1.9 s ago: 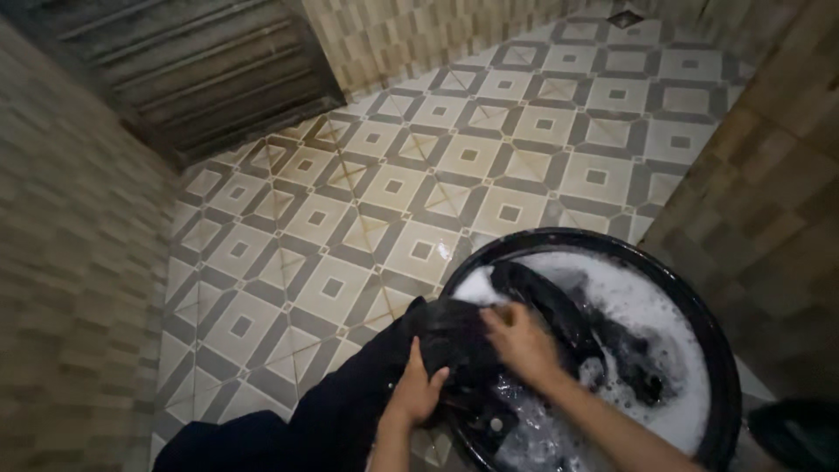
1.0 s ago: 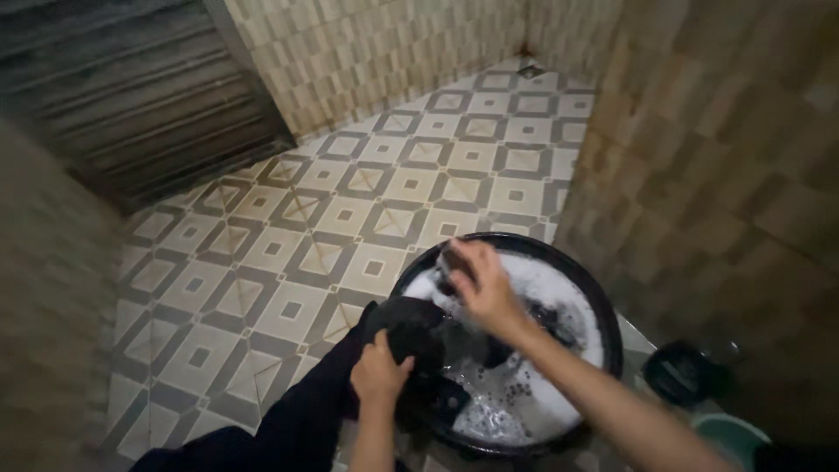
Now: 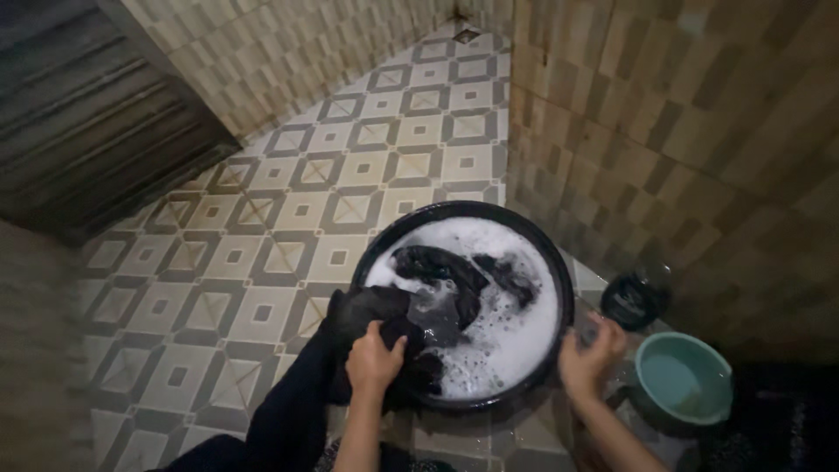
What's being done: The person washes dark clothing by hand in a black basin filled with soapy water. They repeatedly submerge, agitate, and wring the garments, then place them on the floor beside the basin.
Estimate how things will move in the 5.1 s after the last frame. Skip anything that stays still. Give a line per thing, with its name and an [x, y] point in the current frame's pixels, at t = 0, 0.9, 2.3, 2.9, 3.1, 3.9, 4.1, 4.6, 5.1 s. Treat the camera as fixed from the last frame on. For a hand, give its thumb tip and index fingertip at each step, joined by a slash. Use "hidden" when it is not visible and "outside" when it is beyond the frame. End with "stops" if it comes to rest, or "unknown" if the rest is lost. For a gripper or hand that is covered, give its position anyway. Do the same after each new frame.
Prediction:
wet black garment: [380, 328] [463, 294] [466, 304] [456, 299] [442, 309] [445, 294] [446, 300] [442, 302] [446, 317]
small scrub brush: [588, 351] [591, 332] stops
left hand: [404, 340]/[378, 325] [399, 288]/[400, 277] [406, 309]/[402, 303] [411, 283]/[408, 279] [390, 288]/[387, 286] [443, 285]/[422, 284] [420, 289]/[414, 288] [386, 290]/[404, 281] [416, 296]/[409, 300]
right hand: [574, 335]/[589, 318] [463, 250]/[472, 241] [511, 227]/[503, 237] [456, 291]/[459, 287] [454, 270]/[456, 274] [434, 233]/[443, 244] [439, 241]/[450, 252] [434, 276]/[440, 261] [429, 305]/[429, 287]

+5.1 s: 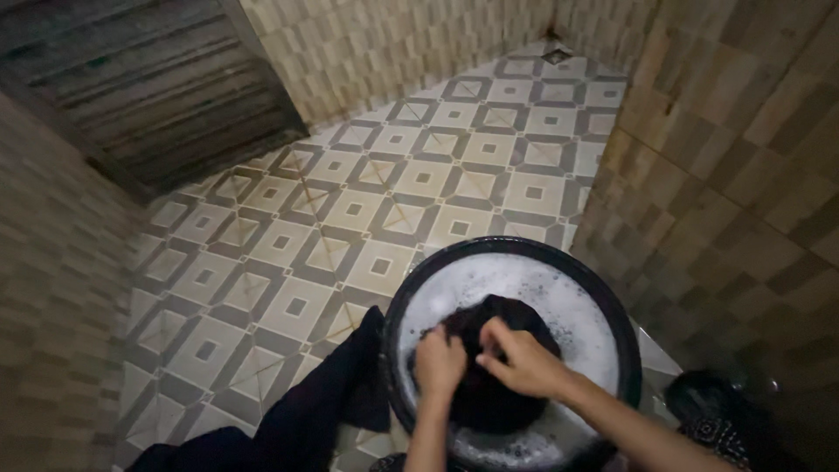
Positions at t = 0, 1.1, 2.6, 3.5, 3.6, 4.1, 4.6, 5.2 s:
wet black garment: [492, 374] [490, 343] [507, 363] [488, 349] [490, 354] [488, 351] [500, 323] [514, 362]
left hand: [461, 339]/[451, 341] [437, 315]/[425, 312] [494, 356]/[469, 332] [435, 327]/[433, 324] [445, 329]/[442, 326] [451, 320]/[444, 310] [468, 276]/[456, 290] [483, 297]/[483, 297]
right hand: [477, 360]/[481, 338] [543, 296]/[540, 280] [514, 327]/[528, 314] [521, 338]/[549, 299] [530, 332]/[528, 315] [482, 363]/[496, 344] [509, 239]/[521, 231] [522, 333]/[531, 318]

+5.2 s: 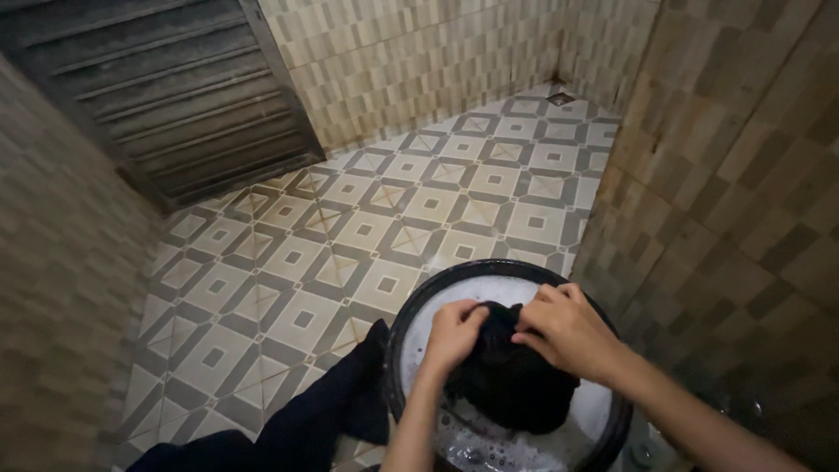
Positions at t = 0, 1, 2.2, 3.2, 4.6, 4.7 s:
wet black garment: [509, 374] [489, 376] [483, 366] [498, 348] [514, 346] [512, 353]
left hand: [483, 312]/[482, 314] [472, 314]/[458, 304] [451, 286]/[440, 288] [477, 301]/[474, 299] [502, 313]/[498, 306] [509, 316]/[507, 313]
right hand: [517, 344]/[526, 330] [504, 356]/[503, 345] [503, 368]/[502, 350] [514, 334]/[522, 322] [504, 360]/[509, 359] [505, 357]/[502, 358]

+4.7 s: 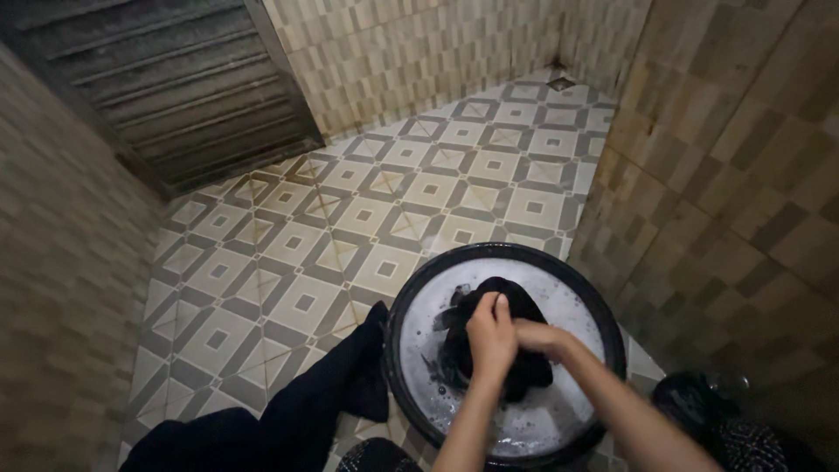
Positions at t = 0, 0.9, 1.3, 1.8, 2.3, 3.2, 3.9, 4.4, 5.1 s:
wet black garment: [505, 334] [488, 348] [504, 336] [490, 349] [496, 347] [494, 302] [493, 327] [497, 333] [498, 325]
left hand: [501, 297]/[499, 295] [449, 297]/[438, 296] [481, 327]/[481, 310] [461, 306]/[463, 302] [471, 291]/[455, 303] [409, 271]/[406, 251] [502, 363]/[504, 348] [493, 392]/[494, 381] [474, 343]/[480, 344]
right hand: [498, 339]/[495, 340] [507, 344]/[514, 327] [516, 271]/[511, 281] [485, 332]/[495, 331] [519, 312]/[514, 309] [594, 249]/[572, 235] [513, 348]/[526, 340] [507, 379]/[518, 369] [505, 289]/[532, 268]

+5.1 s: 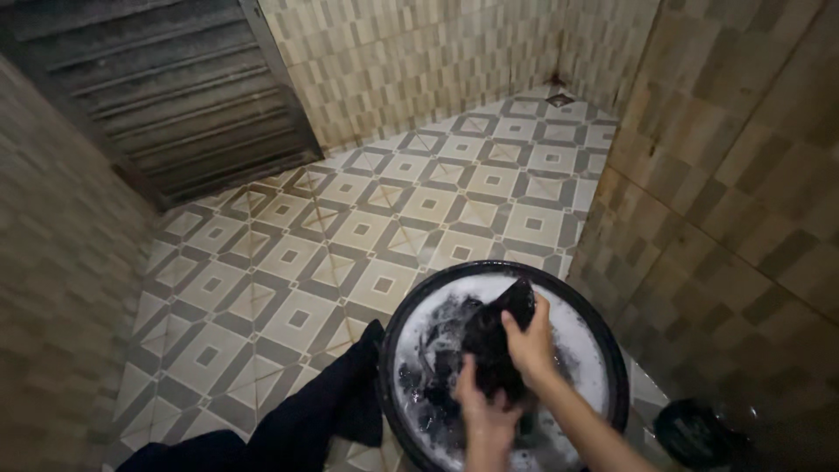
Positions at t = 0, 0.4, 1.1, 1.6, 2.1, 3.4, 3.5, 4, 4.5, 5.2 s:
wet black garment: [496, 347] [491, 374] [503, 386] [503, 395] [516, 398] [482, 354] [491, 353] [487, 346] [468, 327] [500, 357]
left hand: [470, 366]/[476, 365] [469, 353]/[471, 353] [483, 364]/[508, 360] [475, 357]/[480, 353] [467, 355]/[495, 347] [417, 357]/[430, 362] [427, 364]/[404, 361] [472, 292]/[472, 303] [383, 284]/[379, 290] [474, 302]/[479, 306]
right hand: [503, 310]/[532, 288] [484, 329]/[497, 326] [483, 353]/[495, 315] [495, 319]/[505, 328] [501, 327]/[500, 317] [506, 272]/[507, 273] [475, 274]/[486, 273] [531, 305]/[557, 292] [522, 255]/[516, 253] [518, 304]/[525, 312]

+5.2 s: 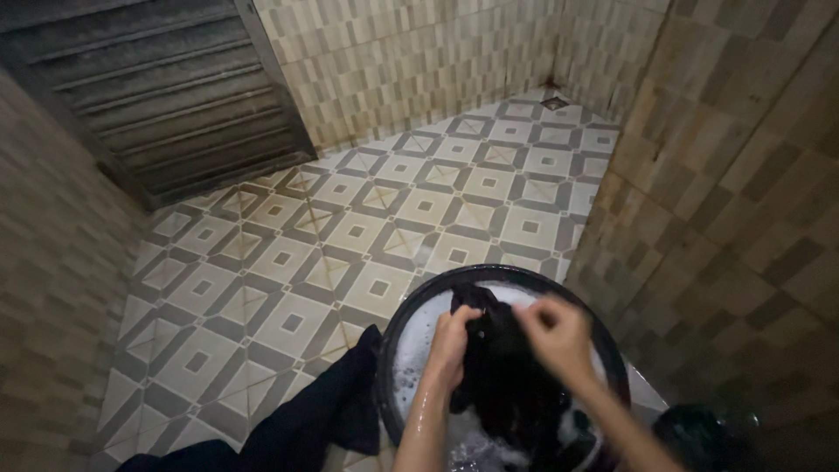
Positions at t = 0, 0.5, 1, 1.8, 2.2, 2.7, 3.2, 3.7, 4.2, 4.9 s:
wet black garment: [505, 367] [539, 359] [486, 363] [487, 387] [485, 379] [497, 403] [486, 402] [486, 377] [486, 380] [499, 371]
left hand: [478, 310]/[483, 315] [576, 374]/[559, 359] [447, 309]/[435, 302] [436, 351]/[438, 352] [430, 337]/[425, 348] [468, 355]/[465, 358] [434, 350]/[426, 342] [470, 358]/[455, 342] [467, 357]/[453, 340] [452, 317]/[434, 326]
right hand: [522, 312]/[530, 320] [552, 349]/[533, 340] [508, 354]/[500, 338] [494, 349]/[496, 335] [534, 314]/[535, 311] [499, 329]/[504, 322] [545, 407]/[547, 398] [479, 396]/[483, 386] [490, 386]/[489, 385] [534, 281]/[534, 280]

